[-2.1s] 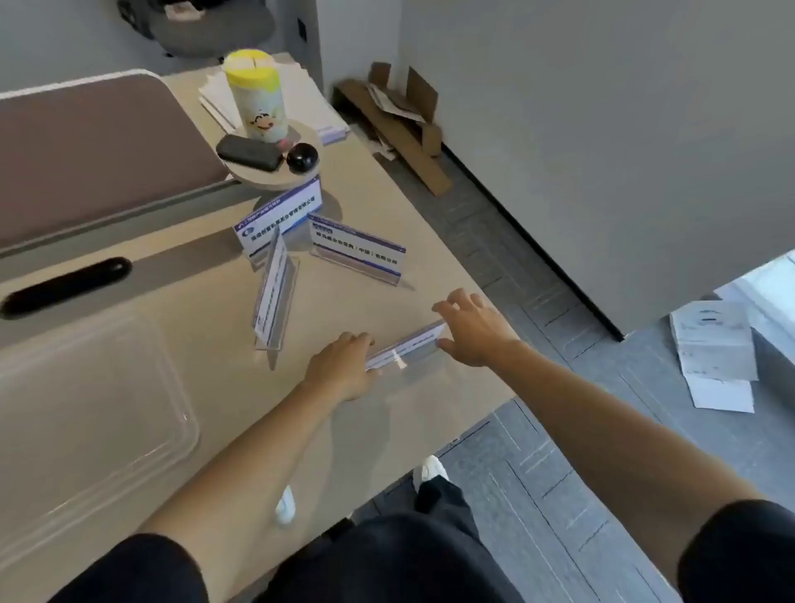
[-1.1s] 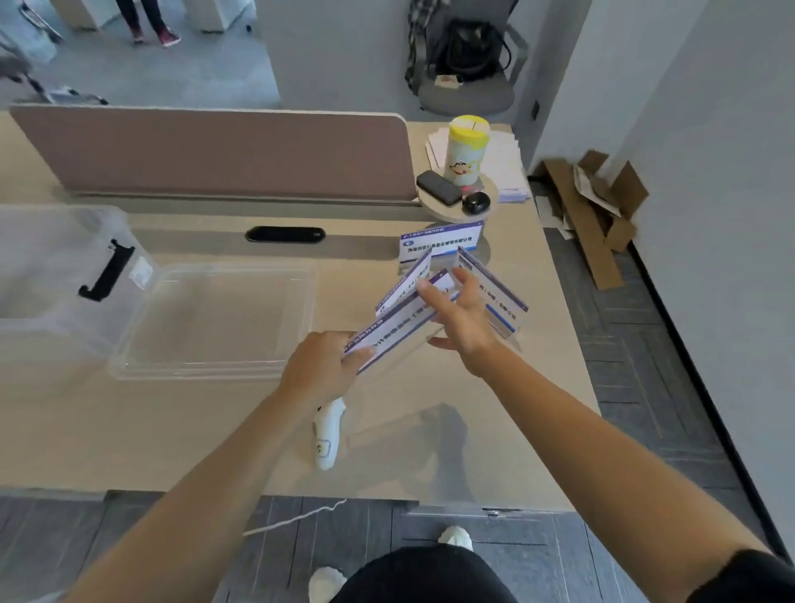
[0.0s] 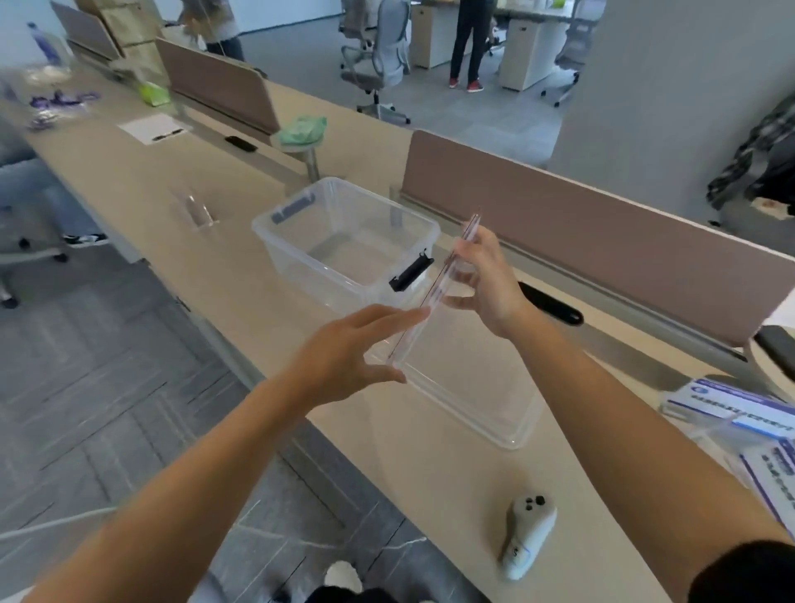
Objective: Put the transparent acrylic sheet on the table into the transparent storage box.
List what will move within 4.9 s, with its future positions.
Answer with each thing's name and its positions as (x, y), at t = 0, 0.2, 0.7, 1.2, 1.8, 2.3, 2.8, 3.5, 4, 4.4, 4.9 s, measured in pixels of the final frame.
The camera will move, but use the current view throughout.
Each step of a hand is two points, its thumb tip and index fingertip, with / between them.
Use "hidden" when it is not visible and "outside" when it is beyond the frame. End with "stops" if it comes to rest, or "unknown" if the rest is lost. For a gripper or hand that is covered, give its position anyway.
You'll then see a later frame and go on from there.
acrylic sign holder with blue-white label: (434, 293) (360, 268) (298, 198) (324, 197) (333, 254) (325, 245) (319, 241) (312, 239) (310, 240) (315, 236) (315, 236)
left hand: (409, 374)/(428, 299) (337, 339)/(341, 273) (264, 262)/(261, 202) (275, 200)/(287, 191) (292, 214)/(293, 192) (291, 212)/(294, 192) (290, 209)/(293, 189) (289, 208)/(293, 189) (285, 205)/(293, 191) (286, 206)/(293, 193) (325, 224)/(334, 227)
right hand: (451, 245)/(454, 236) (364, 219)/(371, 207) (275, 165)/(312, 132) (309, 164)/(338, 157) (323, 222)/(344, 215) (304, 234)/(334, 215) (294, 228)/(327, 215) (290, 232)/(319, 213) (288, 232)/(318, 213) (294, 226)/(322, 208) (357, 252)/(376, 258)

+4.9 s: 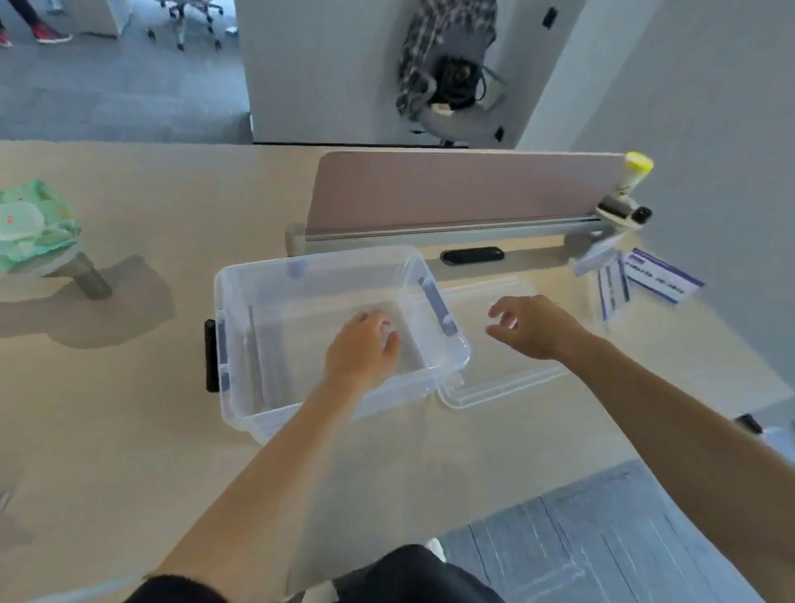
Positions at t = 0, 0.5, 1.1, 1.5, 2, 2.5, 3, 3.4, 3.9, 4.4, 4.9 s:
acrylic sign holder with blue-white label: (661, 276) (661, 276) (661, 276) (661, 276) (667, 283) (654, 283) (654, 284) (698, 265) (749, 269) (709, 347) (592, 370)
left hand: (391, 330)/(387, 324) (611, 359)/(601, 352) (711, 323)/(705, 322) (727, 285)/(710, 275) (684, 274)/(669, 255) (661, 272)/(656, 273) (675, 287)/(660, 284) (753, 288)/(731, 284) outside outside/(793, 368) (668, 442)/(660, 399)
right hand: (484, 329)/(489, 319) (726, 399)/(725, 384) outside outside (724, 284)/(716, 281) (689, 268)/(681, 270) (679, 257)/(670, 254) (727, 238)/(708, 222) (786, 242)/(741, 220) (740, 323)/(689, 286) (633, 355)/(568, 309)

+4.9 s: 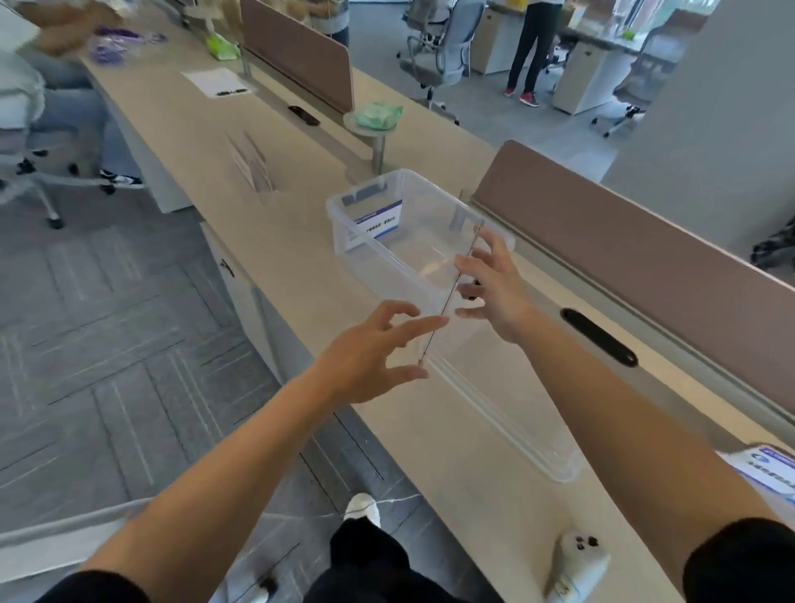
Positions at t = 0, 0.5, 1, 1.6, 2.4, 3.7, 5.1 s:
acrylic sign holder with blue-white label: (451, 296) (419, 217) (419, 202) (407, 233) (402, 249) (386, 233) (386, 237)
left hand: (426, 368)/(443, 314) (389, 258)/(406, 216) (364, 204)/(380, 174) (363, 203)/(371, 190) (354, 200)/(369, 188) stops
right hand: (448, 253)/(467, 229) (424, 180)/(445, 174) (419, 157)/(448, 161) (404, 197)/(429, 194) (379, 235)/(417, 219) (360, 219)/(403, 201) (369, 218)/(403, 206)

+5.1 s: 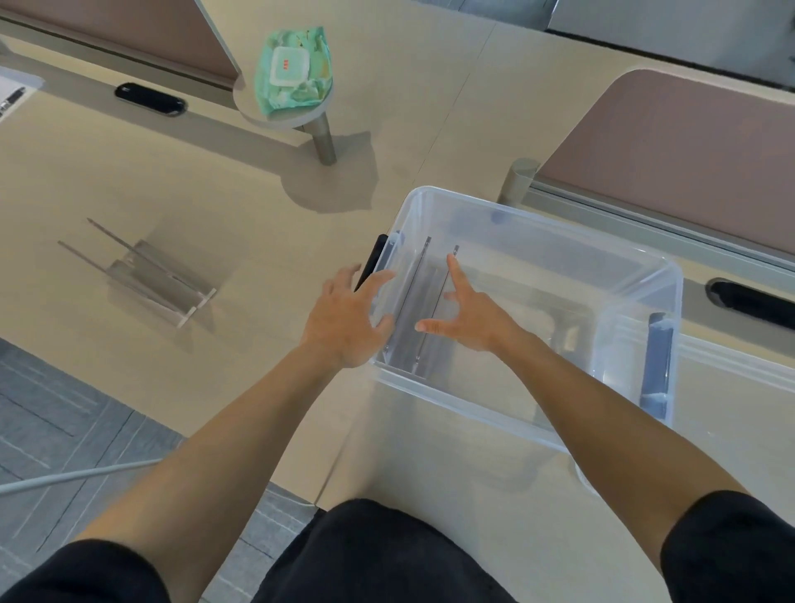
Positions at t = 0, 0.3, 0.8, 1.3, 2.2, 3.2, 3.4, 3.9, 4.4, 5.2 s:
acrylic sign holder with blue-white label: hidden hidden outside outside outside outside outside outside outside (567, 317)
left hand: (387, 316)/(390, 274) (435, 322)/(437, 313) (687, 528)/(672, 530) outside outside outside outside outside outside (543, 426)/(528, 299)
right hand: (415, 323)/(446, 257) (523, 337)/(537, 343) outside outside outside outside outside outside outside (571, 287)/(585, 178)

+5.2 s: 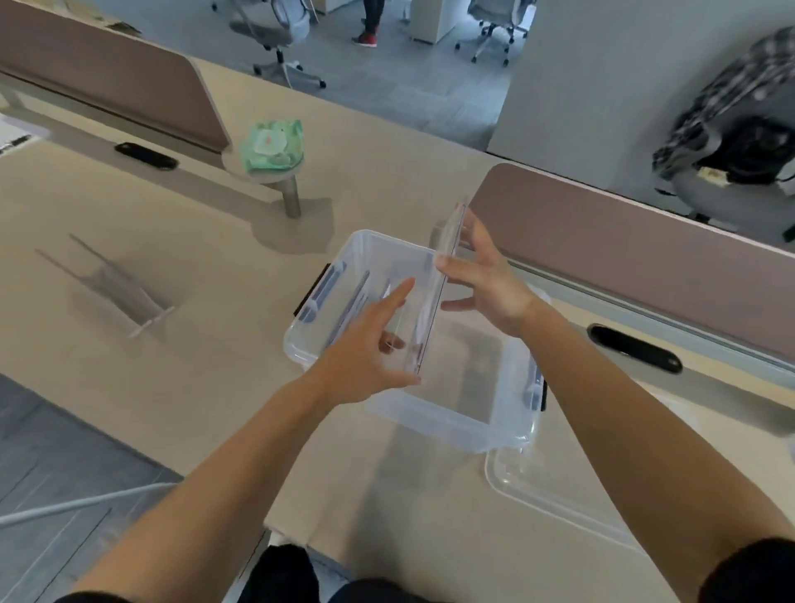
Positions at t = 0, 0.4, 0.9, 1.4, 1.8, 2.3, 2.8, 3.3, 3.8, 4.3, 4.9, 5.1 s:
acrylic sign holder with blue-white label: (437, 292) (401, 279) (404, 323) (401, 329) (399, 327) (389, 318) (384, 312) (381, 311) (382, 310) (382, 312) (361, 297) (361, 297)
left hand: (426, 379)/(412, 278) (353, 336)/(351, 263) (348, 301)/(338, 262) (345, 304)/(337, 266) (344, 302)/(336, 266) (342, 303)/(335, 265) (341, 303)/(336, 265) (340, 303)/(336, 264) (341, 303)/(336, 265) (341, 305)/(336, 267) (381, 330)/(385, 304) (436, 368)/(445, 346)
right hand: (428, 260)/(451, 210) (412, 262)/(453, 214) (401, 315)/(431, 283) (405, 335)/(434, 291) (386, 370)/(418, 309) (376, 357)/(405, 299) (372, 354)/(398, 296) (366, 356)/(395, 296) (367, 354)/(395, 296) (368, 355)/(397, 297) (437, 348)/(456, 339) (508, 407)/(524, 404)

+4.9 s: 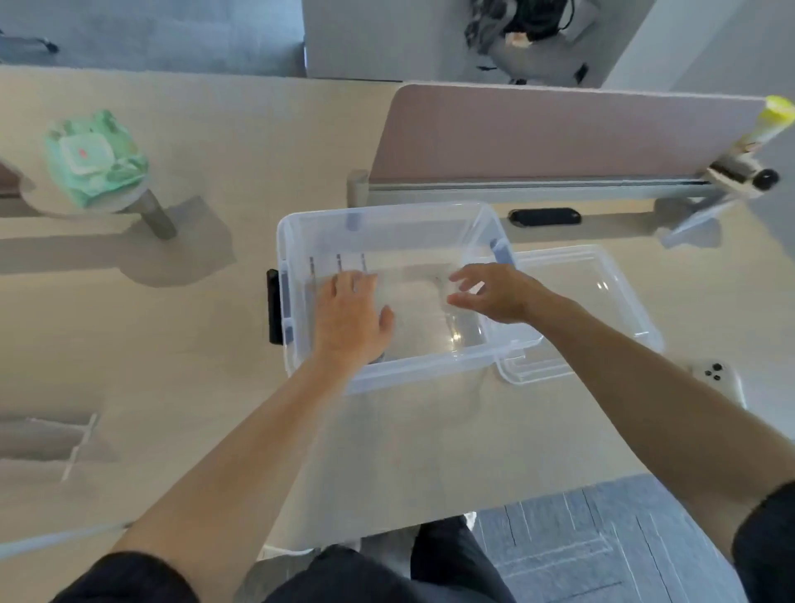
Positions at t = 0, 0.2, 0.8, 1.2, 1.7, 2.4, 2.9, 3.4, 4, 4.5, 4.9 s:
acrylic sign holder with blue-white label: (364, 265) (364, 265) (364, 265) (381, 293) (381, 291) (378, 299) (375, 303) (375, 303) hidden hidden hidden
left hand: (384, 309)/(370, 282) (455, 316)/(447, 292) (390, 357)/(368, 315) (393, 354)/(383, 302) (392, 349)/(380, 300) (392, 348)/(379, 300) (392, 348)/(379, 302) (534, 309)/(525, 298) outside (759, 285)/(749, 283) (720, 245)/(696, 235)
right hand: (447, 298)/(451, 281) (540, 316)/(542, 306) (396, 287)/(397, 271) (366, 272)/(368, 253) (362, 269)/(359, 254) (362, 269)/(361, 254) (367, 269)/(369, 255) (622, 315)/(617, 314) outside outside outside

